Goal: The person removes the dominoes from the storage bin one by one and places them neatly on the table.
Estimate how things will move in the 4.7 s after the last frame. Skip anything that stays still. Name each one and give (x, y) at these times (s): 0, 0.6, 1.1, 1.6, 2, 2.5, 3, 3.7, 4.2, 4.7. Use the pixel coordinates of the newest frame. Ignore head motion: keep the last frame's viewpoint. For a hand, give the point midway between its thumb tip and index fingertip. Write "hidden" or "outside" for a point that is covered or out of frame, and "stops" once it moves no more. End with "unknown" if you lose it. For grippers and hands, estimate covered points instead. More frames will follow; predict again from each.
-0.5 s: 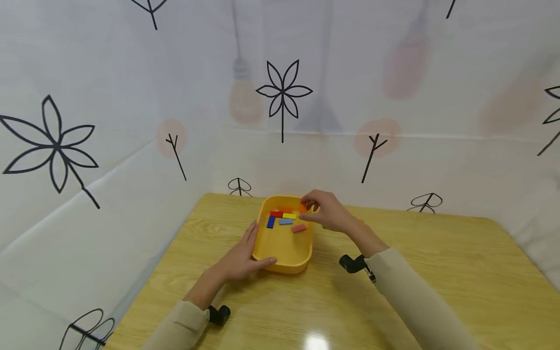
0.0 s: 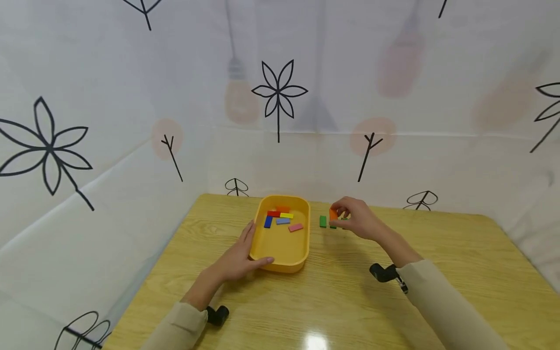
orange domino: (333, 215) (364, 221) (369, 222) stops
orange domino: (284, 209) (284, 209) (284, 209) (284, 209) (284, 209) (284, 209) (284, 209) (284, 209) (275, 211) (266, 212)
right hand: (339, 218) (369, 223) (375, 225) (373, 225) (373, 221) (340, 207) (307, 202) (293, 203) (286, 210) (270, 220)

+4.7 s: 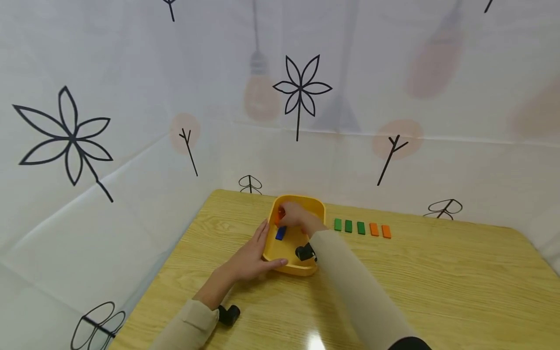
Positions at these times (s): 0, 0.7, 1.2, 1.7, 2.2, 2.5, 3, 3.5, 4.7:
orange domino: (281, 212) (280, 214) (289, 208) (309, 212) (332, 218) (344, 221) (374, 225) (398, 230) (398, 232)
right hand: (285, 221) (283, 222) (294, 212) (314, 215) (337, 222) (350, 225) (379, 228) (404, 233) (406, 234)

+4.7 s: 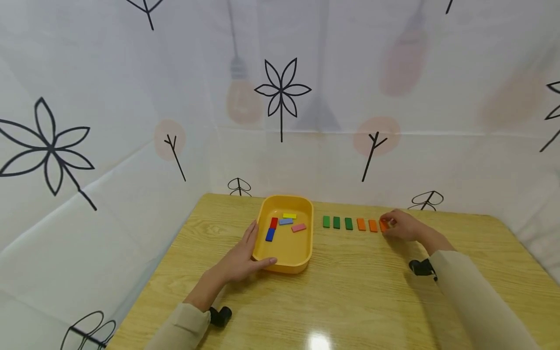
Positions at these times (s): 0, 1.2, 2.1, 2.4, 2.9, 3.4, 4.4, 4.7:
dark blue domino: (270, 234) (270, 234) (270, 234) (269, 235) (269, 236) (272, 229) (307, 227) (315, 230)
right hand: (391, 227) (325, 223) (278, 240) (278, 239) (274, 241) (277, 232) (313, 230) (321, 232)

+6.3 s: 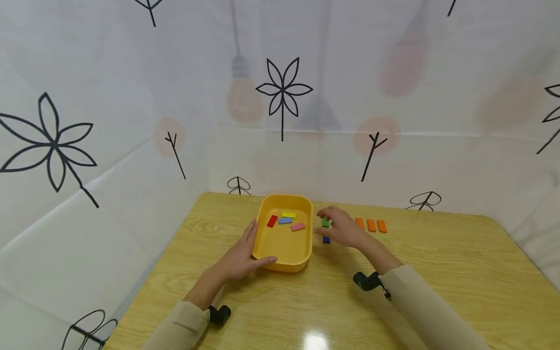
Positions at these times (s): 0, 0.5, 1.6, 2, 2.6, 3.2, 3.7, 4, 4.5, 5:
pink domino: (297, 227) (297, 227) (274, 231) (276, 231) (278, 229) (281, 223) (302, 222) (317, 224) (332, 229) (338, 237)
light blue domino: (285, 221) (285, 221) (267, 227) stops
right hand: (323, 223) (299, 225) (281, 238) (282, 234) (283, 236) (287, 226) (309, 225) (324, 227) (339, 231) (345, 238)

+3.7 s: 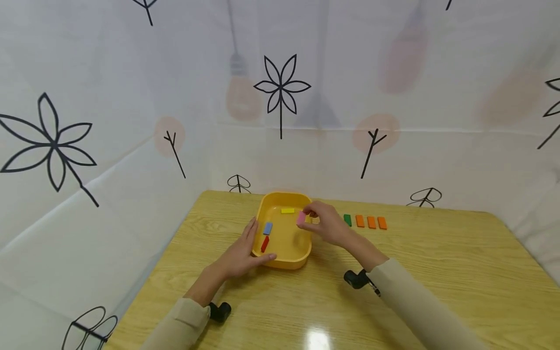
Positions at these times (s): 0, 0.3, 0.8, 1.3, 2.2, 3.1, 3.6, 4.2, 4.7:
pink domino: (301, 219) (316, 221) (331, 225) (337, 233) stops
right hand: (309, 222) (323, 224) (338, 227) (344, 234) (344, 229) (323, 227) (301, 233) (282, 236) (274, 242)

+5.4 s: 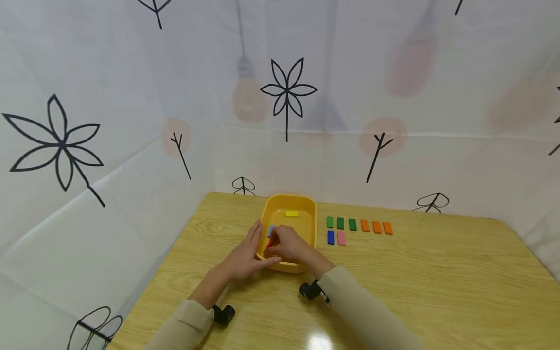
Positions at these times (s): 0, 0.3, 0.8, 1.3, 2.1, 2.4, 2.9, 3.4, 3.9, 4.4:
red domino: (270, 243) (270, 239) (279, 233) (303, 229) (332, 229) (344, 232) (354, 236) stops
right hand: (275, 249) (274, 245) (282, 236) (307, 234) (337, 233) (349, 237) (359, 239) (358, 241) (347, 229) (312, 231)

